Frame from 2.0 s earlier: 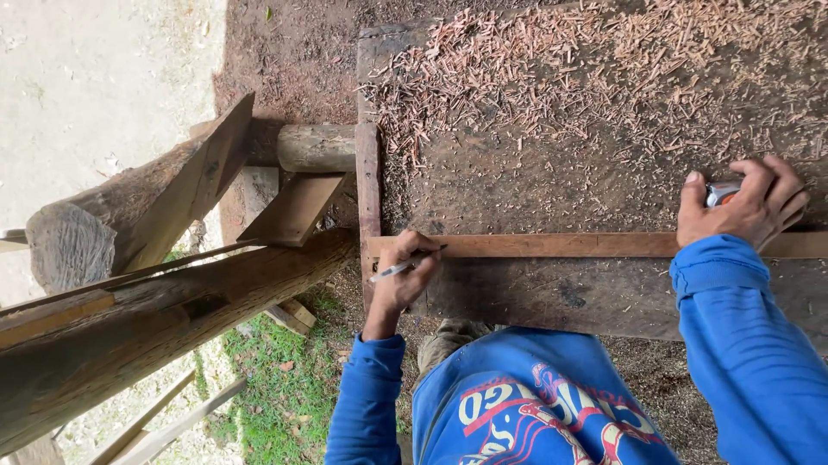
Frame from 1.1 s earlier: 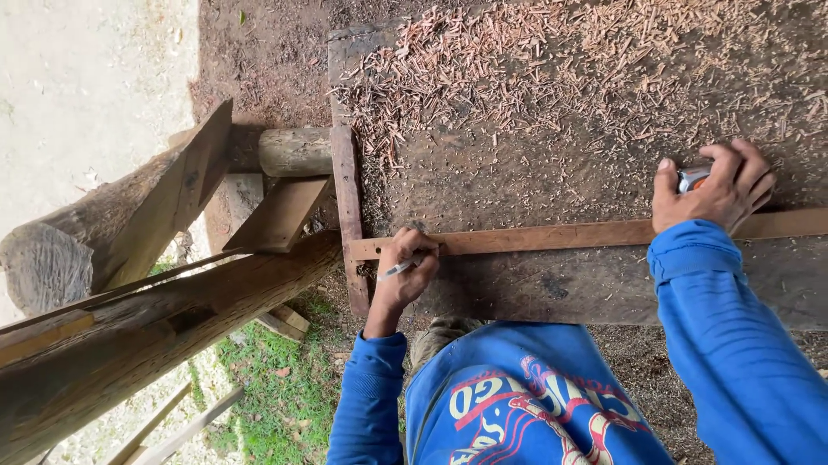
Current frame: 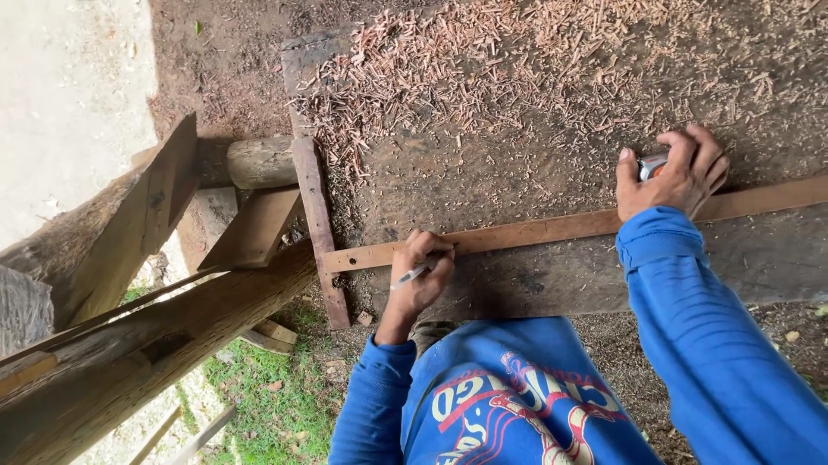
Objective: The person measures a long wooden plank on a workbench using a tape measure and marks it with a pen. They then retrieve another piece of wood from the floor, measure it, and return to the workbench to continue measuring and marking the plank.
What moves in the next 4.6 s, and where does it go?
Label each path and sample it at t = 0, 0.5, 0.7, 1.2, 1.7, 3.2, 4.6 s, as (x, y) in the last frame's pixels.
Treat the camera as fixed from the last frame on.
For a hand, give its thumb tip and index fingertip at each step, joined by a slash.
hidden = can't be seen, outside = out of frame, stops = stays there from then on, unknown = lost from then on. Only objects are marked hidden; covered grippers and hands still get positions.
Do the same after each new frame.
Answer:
pen: (417, 271) (427, 273) (429, 271) (456, 266) (467, 269) (308, 295) (342, 288)
tape measure: (652, 167) (653, 167) (654, 169) (660, 172) (665, 175) (650, 159) (669, 139)
left hand: (444, 259)/(446, 251) (457, 259)/(457, 249) (456, 256)/(457, 246) (486, 251)/(488, 243) (493, 258)/(495, 247) (299, 267)/(307, 262) (357, 256)/(330, 251)
right hand: (630, 164)/(660, 153) (630, 160)/(660, 149) (631, 162)/(662, 152) (637, 162)/(669, 154) (640, 161)/(675, 156) (632, 158)/(656, 144) (655, 148)/(675, 135)

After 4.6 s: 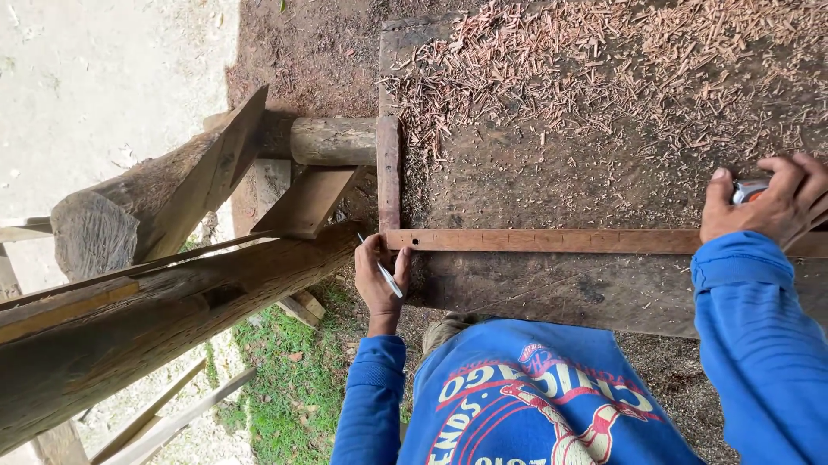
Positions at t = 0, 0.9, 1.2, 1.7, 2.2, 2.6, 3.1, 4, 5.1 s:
pen: (386, 274) (386, 274) (385, 274) (383, 275) (384, 276) (384, 275) (384, 272) (392, 300) (387, 258)
tape measure: (749, 191) (745, 200) (743, 204) (742, 205) (742, 203) (743, 200) (746, 198) (708, 186) (726, 170)
left hand: (406, 247)/(381, 237) (406, 247)/(381, 235) (405, 247)/(381, 235) (405, 248)/(379, 237) (405, 248)/(380, 237) (406, 248)/(381, 237) (406, 245)/(380, 234) (404, 271)/(379, 264) (383, 229)/(372, 230)
right hand: (731, 197)/(757, 188) (725, 201)/(753, 193) (721, 200)/(752, 191) (715, 193)/(752, 189) (715, 191)/(752, 186) (717, 188)/(755, 182) (720, 187)/(759, 181) (679, 179)/(717, 164) (701, 160)/(737, 149)

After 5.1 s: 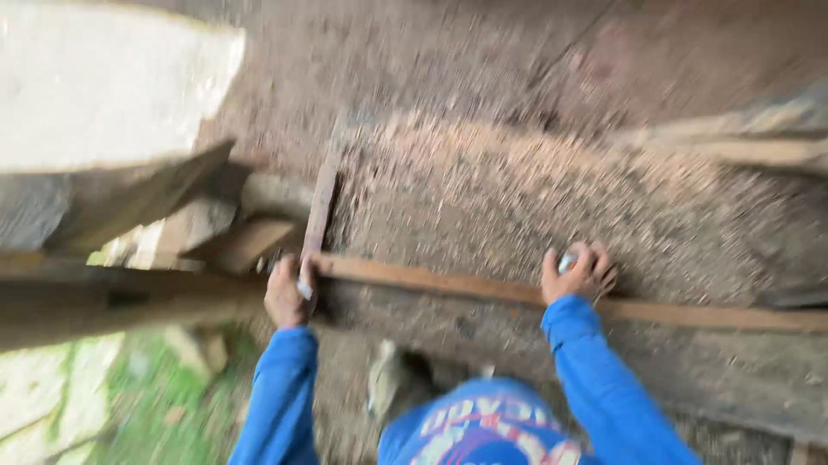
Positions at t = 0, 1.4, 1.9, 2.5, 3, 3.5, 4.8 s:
pen: (304, 288) (289, 283) (271, 282) (424, 306) (621, 336) (506, 322) (617, 281)
tape measure: (567, 262) (575, 267) (561, 249) (599, 265) (627, 305) (539, 284) (652, 286)
left hand: (307, 261)/(298, 261) (297, 253)/(294, 267) (281, 252)/(274, 268) (405, 266)/(413, 259) (663, 329)/(645, 284) (516, 289)/(525, 276) (650, 263)/(653, 273)
right hand: (551, 252)/(572, 248) (561, 257)/(582, 254) (552, 243)/(572, 238) (586, 256)/(594, 256) (632, 283)/(628, 278) (767, 273)/(762, 274) (814, 99)/outside

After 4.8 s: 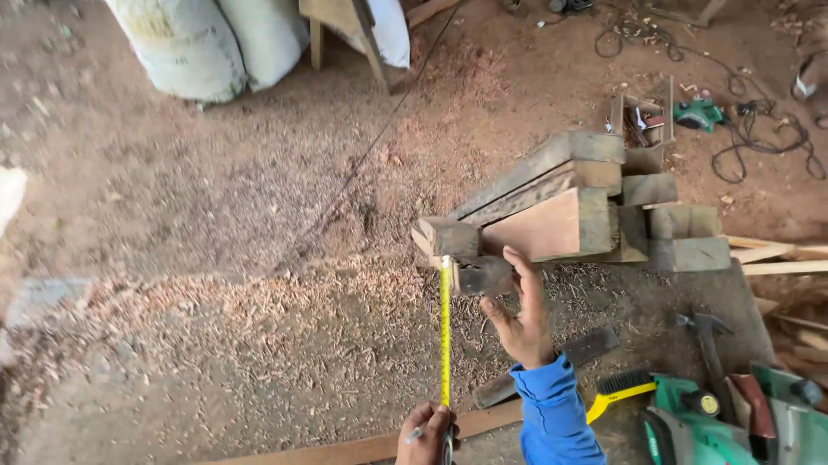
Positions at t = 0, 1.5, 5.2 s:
pen: (417, 434) (443, 435) outside
tape measure: (446, 433) (454, 418) hidden
weathered square wooden post: (463, 269) (402, 260) (317, 266)
left hand: (442, 408)/(446, 418) (458, 405)/(458, 419) outside
right hand: (484, 304)/(507, 256) (461, 297)/(488, 260) (566, 452)/(593, 442)

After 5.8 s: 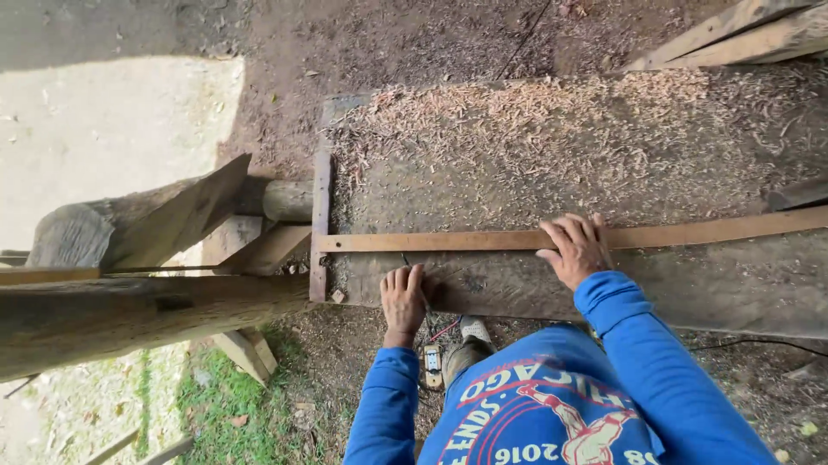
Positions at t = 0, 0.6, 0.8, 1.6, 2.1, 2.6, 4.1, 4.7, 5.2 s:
pen: (420, 292) (404, 282) (404, 285) (399, 290) (399, 294) (404, 295) stops
long thin wooden plank: (556, 239) (566, 238) (562, 243) (581, 241) (563, 245) (563, 242) (576, 238) stops
left hand: (425, 281)/(417, 265) (413, 261)/(396, 251) (411, 263)/(396, 250) (405, 266)/(390, 255) (403, 268)/(389, 257) (409, 271)/(394, 261) stops
right hand: (539, 254)/(545, 224) (569, 253)/(593, 223) (572, 261)/(596, 230) (574, 260)/(597, 227) (569, 262)/(592, 235) (575, 260)/(597, 232) stops

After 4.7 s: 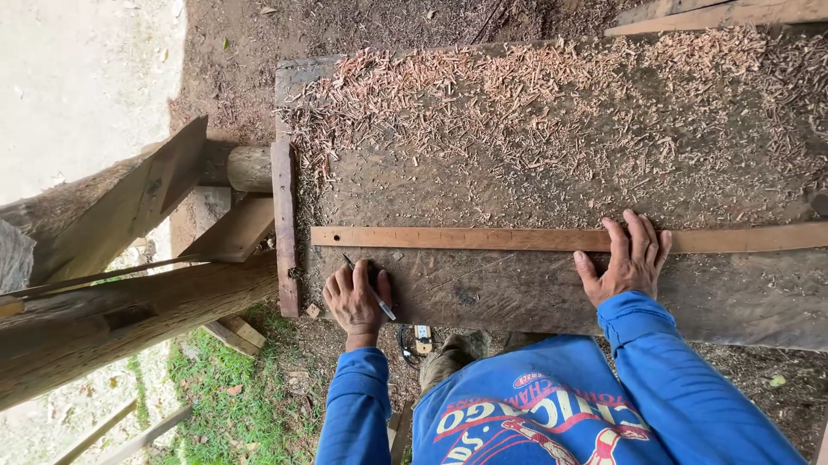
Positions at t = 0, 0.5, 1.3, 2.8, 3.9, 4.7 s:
pen: (379, 300) (379, 305) (380, 294) (331, 254) (347, 289) (343, 280)
tape measure: hidden hidden hidden (667, 285) (641, 266) (636, 262)
long thin wooden plank: (576, 240) (580, 243) (592, 246) (618, 275) stops
left hand: (382, 271)/(363, 260) (381, 273)/(364, 263) (377, 264)/(368, 262) (340, 241)/(330, 244) (338, 253)/(331, 244) (333, 253)/(326, 239)
right hand: (574, 255)/(606, 219) (573, 255)/(604, 221) (572, 251)/(609, 222) (648, 265)/(654, 257) (625, 262)/(632, 253) (620, 264)/(623, 260)

